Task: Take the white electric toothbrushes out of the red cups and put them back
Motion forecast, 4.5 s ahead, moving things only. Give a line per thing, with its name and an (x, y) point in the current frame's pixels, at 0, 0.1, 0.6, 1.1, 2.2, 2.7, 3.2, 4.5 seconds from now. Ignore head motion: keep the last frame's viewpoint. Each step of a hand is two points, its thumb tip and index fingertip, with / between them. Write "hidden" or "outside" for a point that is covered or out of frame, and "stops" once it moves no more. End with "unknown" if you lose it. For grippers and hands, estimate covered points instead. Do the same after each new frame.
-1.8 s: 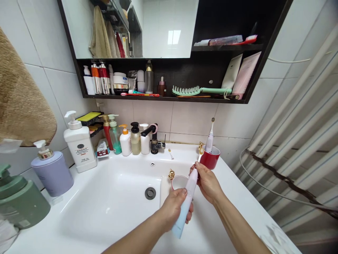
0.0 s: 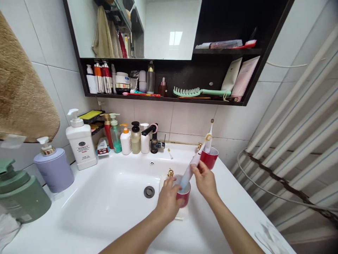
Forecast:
pink and blue electric toothbrush: (190, 171) (187, 175) (193, 143) (191, 138) (187, 139) stops
Hello Kitty electric toothbrush: (209, 143) (209, 143) (209, 143) (209, 143) hidden (209, 144) (213, 161) (180, 203)
red cup with gold ornament: (182, 193) (182, 192) (190, 157) (189, 154) stops
red cup with gold ornament: (209, 157) (209, 157) (209, 157) (209, 157) hidden (206, 159) (208, 180) (175, 184)
white brush head with yellow bristles: (204, 143) (192, 148) (198, 123) (193, 123) (189, 122) stops
white brush head with dark bristles: (211, 126) (211, 126) (211, 126) (211, 126) (211, 126) (212, 126) (219, 138) (191, 159)
left hand: (179, 200)/(184, 191) (180, 200)/(184, 197) (190, 158)/(193, 159) (190, 153)/(192, 150) (177, 130)/(196, 157) (167, 175)/(173, 198) (179, 179)/(180, 184) (178, 182)/(188, 196)
right hand: (193, 165)/(190, 161) (187, 169)/(185, 166) (192, 141)/(190, 143) (190, 138)/(190, 137) (229, 139)/(211, 161) (206, 153)/(210, 155) (208, 181)/(211, 179) (188, 167)/(184, 168)

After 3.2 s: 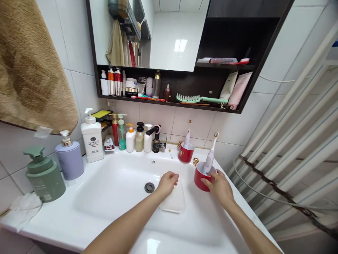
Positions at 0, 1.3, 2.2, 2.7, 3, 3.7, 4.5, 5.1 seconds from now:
Hello Kitty electric toothbrush: (209, 162) (178, 193) (180, 199) (171, 189) (170, 186) (176, 196) (178, 200) (179, 200)
red cup with gold ornament: (204, 177) (174, 177) stops
white brush head with yellow bristles: (171, 153) (171, 153) (171, 153) (171, 153) (167, 152) (192, 159) stops
white brush head with dark bristles: (215, 140) (189, 156) (198, 160) (173, 152) (168, 153) stops
left hand: (178, 174)/(178, 178) (177, 176)/(185, 188) (182, 182)/(186, 195) (168, 170)/(175, 180) (166, 169)/(174, 176) (176, 175)/(181, 188) (178, 178)/(186, 194) (179, 178)/(186, 194)
right hand: (204, 177)/(206, 176) (186, 163)/(183, 165) (195, 163)/(192, 165) (174, 156)/(173, 157) (168, 152)/(168, 153) (185, 161)/(185, 163) (191, 164)/(190, 168) (190, 164)/(190, 171)

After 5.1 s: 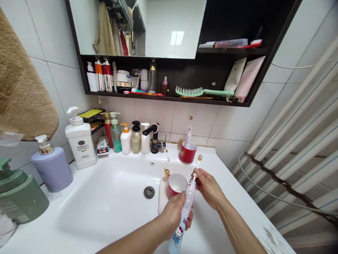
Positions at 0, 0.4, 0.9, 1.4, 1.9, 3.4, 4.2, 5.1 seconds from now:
pink and blue electric toothbrush: (189, 139) (189, 139) (189, 139) (189, 139) (189, 139) (189, 139) (189, 139) (184, 172)
Hello Kitty electric toothbrush: (183, 215) (183, 214) (181, 213) (188, 205) (188, 205) (206, 167) (213, 142) (205, 145)
red cup with gold ornament: (187, 152) (187, 152) (187, 152) (187, 152) (187, 152) (187, 152) (187, 152) (184, 198)
red cup with gold ornament: (177, 186) (177, 186) (177, 186) (177, 186) (177, 186) (201, 183) (209, 159) (209, 159)
white brush head with yellow bristles: (191, 122) (191, 122) (191, 122) (191, 122) (191, 122) (191, 122) (191, 122) (193, 143)
white brush head with yellow bristles: (198, 164) (197, 163) (194, 164) (203, 161) (202, 160) (212, 140) (215, 126) (201, 129)
left hand: (182, 188)/(191, 205) (181, 187)/(190, 204) (183, 187)/(188, 202) (195, 203)/(193, 205) (194, 203)/(193, 206) (199, 186)/(203, 184) (202, 155)/(206, 148) (183, 205)/(186, 198)
right hand: (195, 169)/(194, 177) (193, 169)/(192, 177) (189, 171)/(189, 178) (200, 167)/(195, 174) (197, 167)/(195, 176) (205, 167)/(201, 164) (212, 146)/(208, 147) (187, 165)/(185, 160)

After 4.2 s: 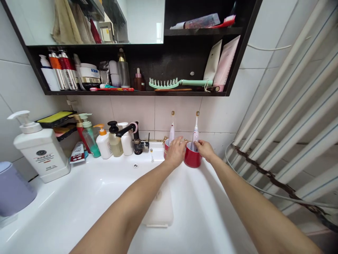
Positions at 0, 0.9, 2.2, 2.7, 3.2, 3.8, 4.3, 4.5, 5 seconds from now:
pink and blue electric toothbrush: (172, 135) (163, 174) (158, 208) (159, 210) (156, 208) (153, 202) (153, 198) (151, 198) (158, 212)
Hello Kitty electric toothbrush: (195, 138) (187, 141) stops
red cup with gold ornament: (168, 147) (159, 206) (144, 198) stops
white brush head with yellow bristles: (173, 118) (170, 141) (172, 156) (174, 157) (173, 156) (155, 154) (149, 153) (149, 154) (152, 156)
white brush head with yellow bristles: (197, 119) (182, 124) stops
white brush head with dark bristles: (152, 155) (152, 155) (152, 155) (152, 155) (152, 155) (152, 155) (152, 156) (152, 156) (180, 161)
left hand: (184, 153)/(187, 145) (159, 212)/(163, 203) (154, 191)/(162, 209) (155, 192)/(160, 209) (152, 190)/(161, 207) (143, 184)/(156, 191) (140, 182)/(155, 191) (139, 181)/(153, 191) (154, 194)/(165, 210)
right hand: (194, 141)/(192, 143) (161, 167)/(162, 161) (168, 165)/(167, 167) (168, 165)/(166, 167) (170, 166)/(171, 165) (157, 158)/(156, 160) (151, 153)/(152, 155) (147, 151)/(148, 151) (173, 164)/(173, 167)

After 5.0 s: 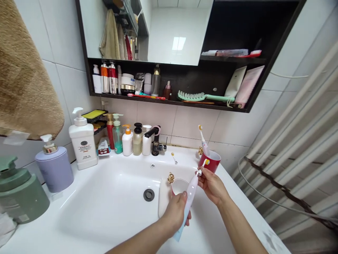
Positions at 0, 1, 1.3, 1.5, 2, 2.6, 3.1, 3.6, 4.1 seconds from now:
pink and blue electric toothbrush: (186, 206) (188, 208) (188, 207) (188, 206) (186, 203) (187, 206) (191, 177) (189, 179) (194, 142)
red cup with gold ornament: (179, 190) (179, 190) (179, 190) (179, 190) (179, 190) (179, 190) (183, 199) (187, 195) (196, 158)
white brush head with dark bristles: (203, 166) (204, 163) (203, 162) (200, 163) (200, 162) (200, 160) (209, 150) (193, 152) (195, 124)
left hand: (186, 190)/(192, 206) (186, 190)/(192, 208) (186, 190)/(191, 207) (185, 189)/(190, 205) (186, 189)/(188, 204) (185, 188)/(190, 205) (182, 193)/(180, 186) (187, 197)/(187, 192) (196, 158)/(194, 155)
right hand: (200, 167)/(199, 169) (199, 166)/(199, 172) (198, 167)/(198, 173) (196, 168)/(196, 175) (194, 168)/(194, 177) (193, 168)/(194, 176) (195, 168)/(194, 165) (188, 169)/(185, 170) (199, 145)/(198, 143)

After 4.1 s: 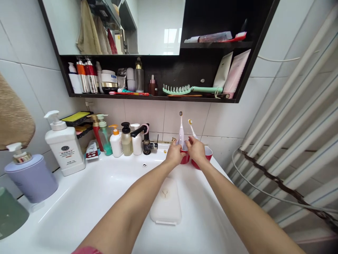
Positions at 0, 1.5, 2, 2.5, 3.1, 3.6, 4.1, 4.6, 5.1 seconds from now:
Hello Kitty electric toothbrush: (195, 139) (195, 139) (195, 139) (195, 139) (195, 139) (195, 139) (201, 143) (206, 160) (167, 167)
red cup with gold ornament: (203, 157) (203, 157) (203, 157) (203, 157) (203, 157) (203, 157) (199, 160) (204, 184) (176, 199)
white brush head with yellow bristles: (192, 127) (192, 127) (192, 127) (192, 127) (192, 127) (192, 127) (203, 126) (210, 139) (166, 146)
left hand: (185, 154)/(183, 151) (165, 202)/(165, 192) (150, 211)/(151, 206) (150, 212)/(150, 208) (231, 240)/(182, 141) (162, 155)/(178, 193) (162, 192)/(162, 204) (162, 198)/(162, 201) (178, 176)/(174, 170)
right hand: (187, 141)/(187, 138) (261, 253)/(255, 249) unknown

